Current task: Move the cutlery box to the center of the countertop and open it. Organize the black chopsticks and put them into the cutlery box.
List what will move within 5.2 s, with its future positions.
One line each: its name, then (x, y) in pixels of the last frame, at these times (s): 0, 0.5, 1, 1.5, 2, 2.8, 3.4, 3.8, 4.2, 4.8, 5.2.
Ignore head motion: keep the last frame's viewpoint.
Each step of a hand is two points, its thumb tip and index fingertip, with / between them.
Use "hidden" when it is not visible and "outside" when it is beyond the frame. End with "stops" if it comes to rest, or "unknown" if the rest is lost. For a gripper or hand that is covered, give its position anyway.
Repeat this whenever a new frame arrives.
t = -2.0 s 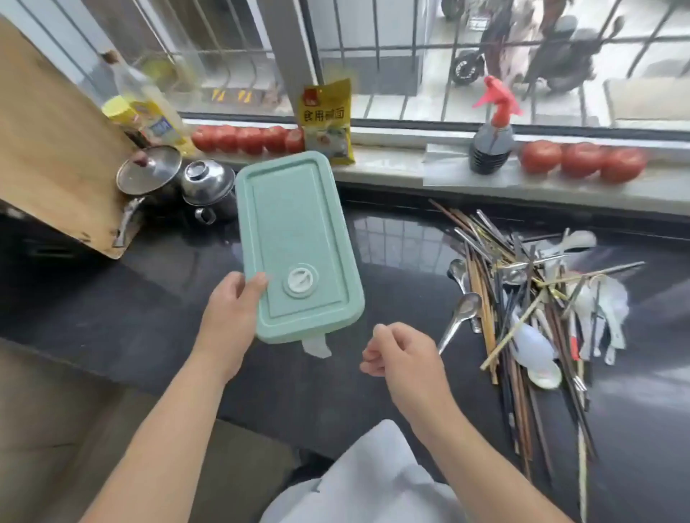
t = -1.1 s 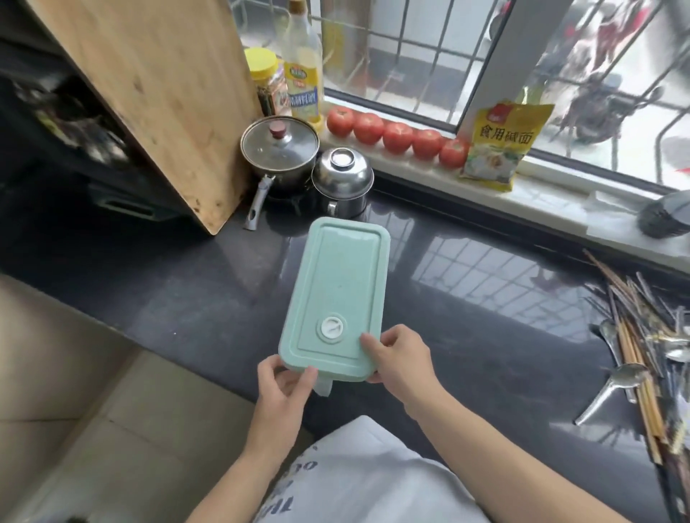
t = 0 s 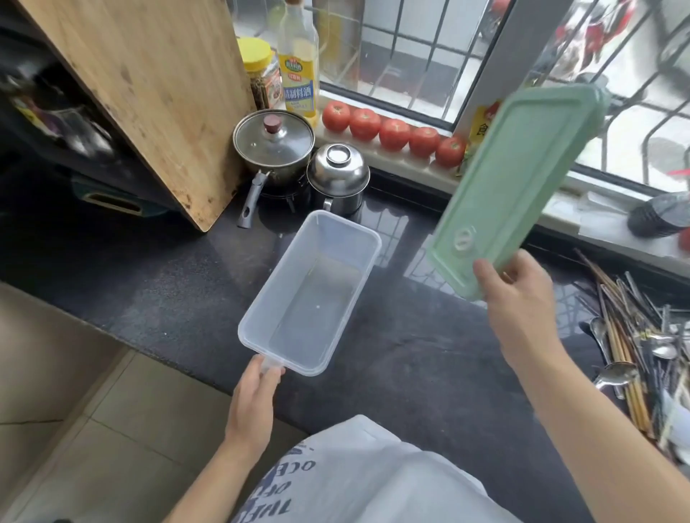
green plastic lid: (515, 183) (412, 366) (381, 341) (380, 329) stops
clear plastic cutlery box: (313, 291) (308, 289) (308, 289) (289, 283) stops
left hand: (281, 361)/(290, 367) (274, 359)/(278, 367) (272, 341)/(240, 304) (369, 333)/(369, 289) (475, 420)/(473, 390) (519, 359)/(516, 349) (517, 362)/(514, 359) (515, 355)/(516, 354) (519, 358)/(517, 353) (519, 358)/(516, 349) (515, 366)/(517, 353)
right hand: (473, 258)/(480, 269) (488, 383)/(470, 360) (415, 355)/(417, 346) (477, 374)/(477, 360) (678, 494)/(670, 481) outside/(672, 413) outside (671, 412)/(669, 412) (683, 425)/(674, 429) (679, 431)/(668, 425) outside

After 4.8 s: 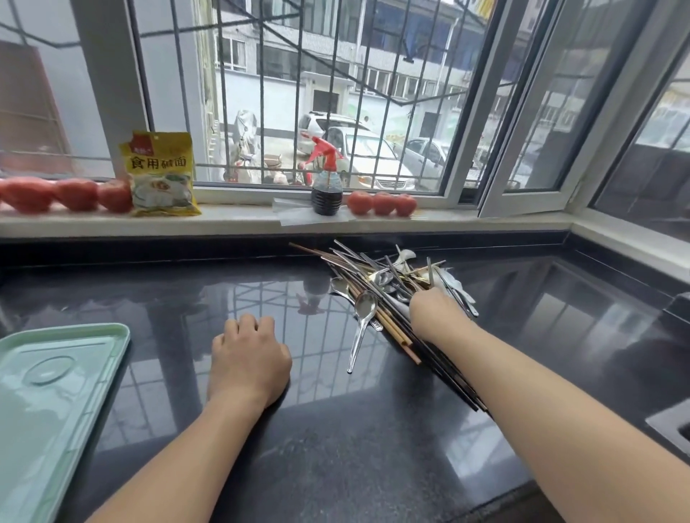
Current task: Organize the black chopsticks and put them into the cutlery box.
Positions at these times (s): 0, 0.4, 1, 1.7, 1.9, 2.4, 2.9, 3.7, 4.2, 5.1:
bunch of black chopsticks: hidden hidden (247, 272) (260, 279) (259, 278) (260, 278) (264, 284) (266, 282) (274, 305) (317, 306)
black chopstick pair: hidden hidden hidden hidden hidden hidden hidden (403, 347) (356, 279) hidden
left hand: (270, 338)/(268, 333) (268, 347)/(266, 333) (254, 304)/(271, 309) (263, 312)/(275, 325) (263, 312)/(275, 324) (262, 311)/(274, 327) (263, 313)/(276, 328) (265, 313)/(276, 328) (278, 332)/(292, 339) (303, 349)/(312, 348)
right hand: (425, 312)/(420, 316) (466, 327)/(457, 319) (401, 300)/(403, 300) (397, 309)/(407, 317) (385, 310)/(399, 312) (396, 313)/(400, 316) (417, 316)/(419, 322) (390, 323)/(398, 327) (377, 294)/(383, 300) (447, 376)/(453, 366)

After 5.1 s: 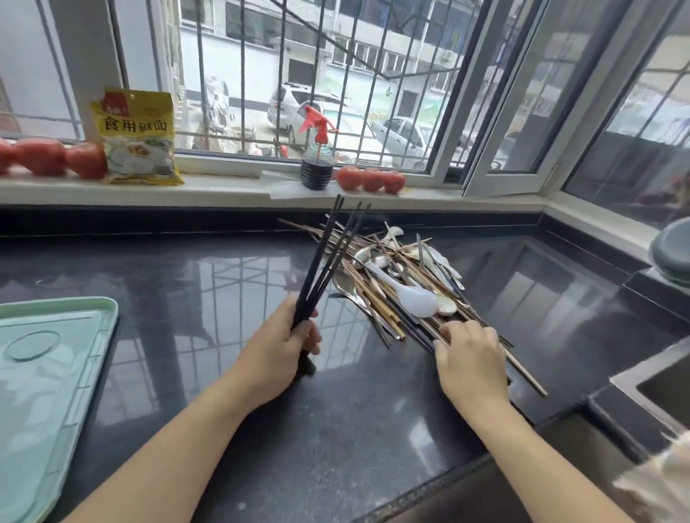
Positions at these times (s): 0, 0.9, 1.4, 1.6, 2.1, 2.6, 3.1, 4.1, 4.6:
bunch of black chopsticks: (319, 278) (305, 270) (340, 285) (272, 265) (294, 288) (287, 306) (225, 282) (344, 294) (295, 280)
black chopstick: hidden hidden hidden (439, 339) (432, 358) (310, 322) hidden hidden hidden
black chopstick: hidden hidden hidden hidden hidden hidden (360, 260) (366, 280) hidden
left hand: (305, 320)/(315, 319) (301, 304)/(312, 306) (318, 318)/(329, 317) (292, 303)/(301, 300) (306, 313)/(312, 313) (302, 314)/(313, 313) (248, 300)/(253, 289) (341, 334)/(350, 331) (314, 311)/(299, 333)
right hand: (439, 345)/(445, 335) (443, 338)/(442, 340) (461, 324)/(468, 315) (446, 344)/(448, 346) (445, 367)/(451, 366) (333, 337)/(330, 347) (371, 268)/(376, 271) (381, 232)/(378, 248) (493, 384)/(491, 369)

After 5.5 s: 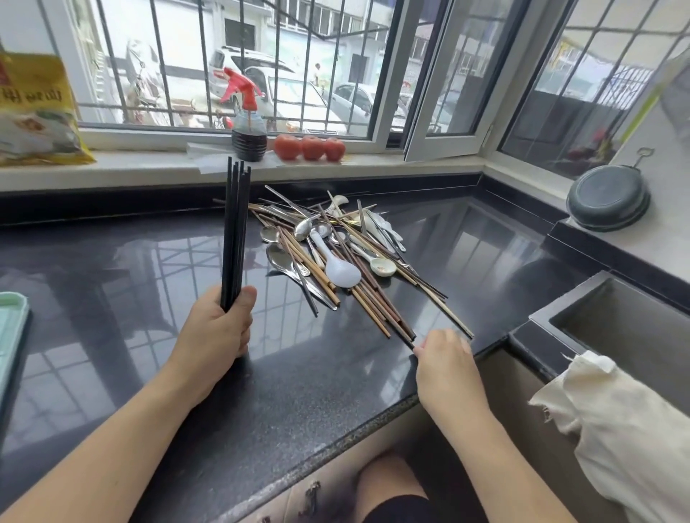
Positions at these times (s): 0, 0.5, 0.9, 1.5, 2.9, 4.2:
bunch of black chopsticks: (234, 259) (240, 257) (235, 253) (252, 259) (273, 238) (268, 246)
black chopstick: (401, 334) (386, 331) (366, 315) (289, 248) hidden hidden
black chopstick pair: hidden hidden hidden hidden (394, 245) (364, 230)
left hand: (251, 287)/(233, 310) (255, 290)/(237, 310) (249, 284)/(237, 306) (266, 290)/(275, 306) (299, 247)/(301, 256) (290, 247)/(296, 246)
right hand: (416, 345)/(422, 347) (411, 364)/(409, 361) (402, 328)/(388, 325) (315, 168)/(298, 191) (398, 261)/(401, 266) (377, 251)/(376, 256)

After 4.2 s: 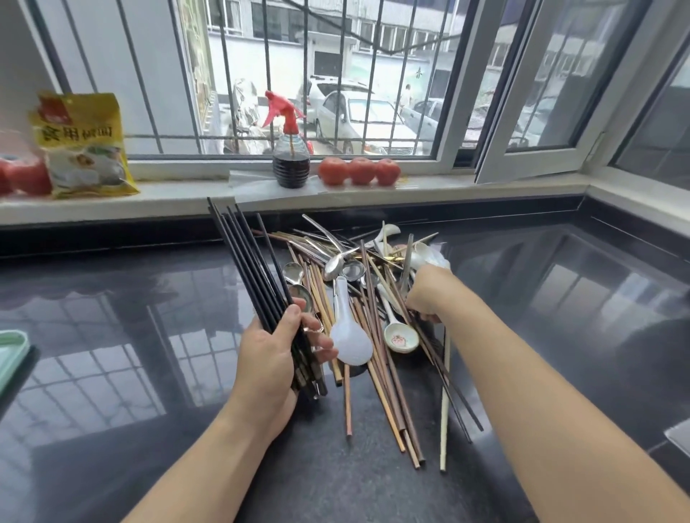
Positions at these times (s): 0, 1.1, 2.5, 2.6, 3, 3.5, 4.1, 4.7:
bunch of black chopsticks: (270, 300) (202, 331) (172, 294) (169, 294) (176, 290) (176, 314) (160, 315) (169, 313)
black chopstick pair: (408, 275) (251, 383) hidden hidden hidden hidden hidden hidden
black chopstick: hidden hidden hidden hidden hidden (407, 241) (166, 318) hidden
left hand: (297, 302)/(306, 300) (227, 334)/(254, 336) (210, 300)/(202, 303) (206, 298)/(203, 305) (211, 302)/(208, 313) (210, 307)/(203, 316) (193, 303)/(195, 322) (208, 307)/(193, 306)
right hand: (424, 303)/(421, 310) (248, 348)/(235, 339) (286, 337)/(269, 307) (288, 333)/(272, 310) (397, 269)/(393, 264) (443, 249)/(443, 268) (219, 372)/(219, 373) (276, 296)/(291, 275)

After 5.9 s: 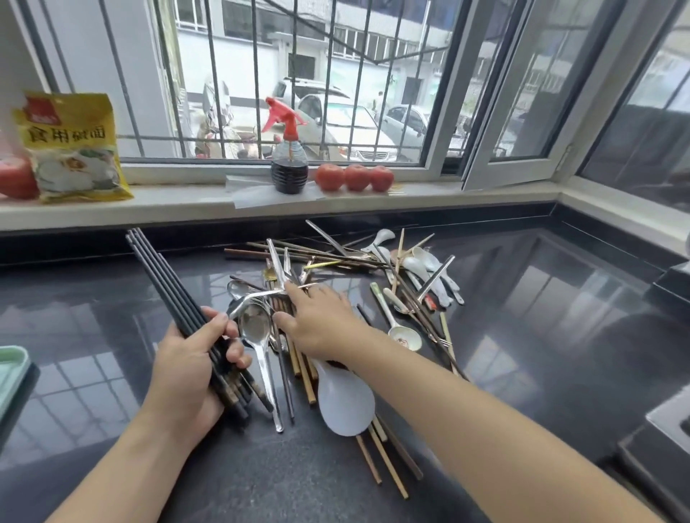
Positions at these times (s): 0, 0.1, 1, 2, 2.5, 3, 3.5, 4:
bunch of black chopsticks: (192, 321) (190, 318) (163, 312) (167, 309) (204, 317) (194, 331) (215, 327) (161, 314)
black chopstick pair: hidden hidden (355, 187) (323, 151) (262, 296) (270, 293) hidden hidden
left hand: (229, 314)/(217, 314) (228, 314)/(216, 314) (200, 306)/(190, 306) (206, 306)/(200, 304) (238, 309)/(260, 330) (224, 324)/(226, 314) (241, 321)/(257, 314) (190, 296)/(184, 303)
right hand: (277, 310)/(287, 281) (288, 301)/(295, 287) (370, 205)/(364, 205) (302, 167)/(306, 169) (233, 295)/(239, 299) (269, 279)/(255, 277) (243, 341)/(210, 262) (337, 302)/(314, 282)

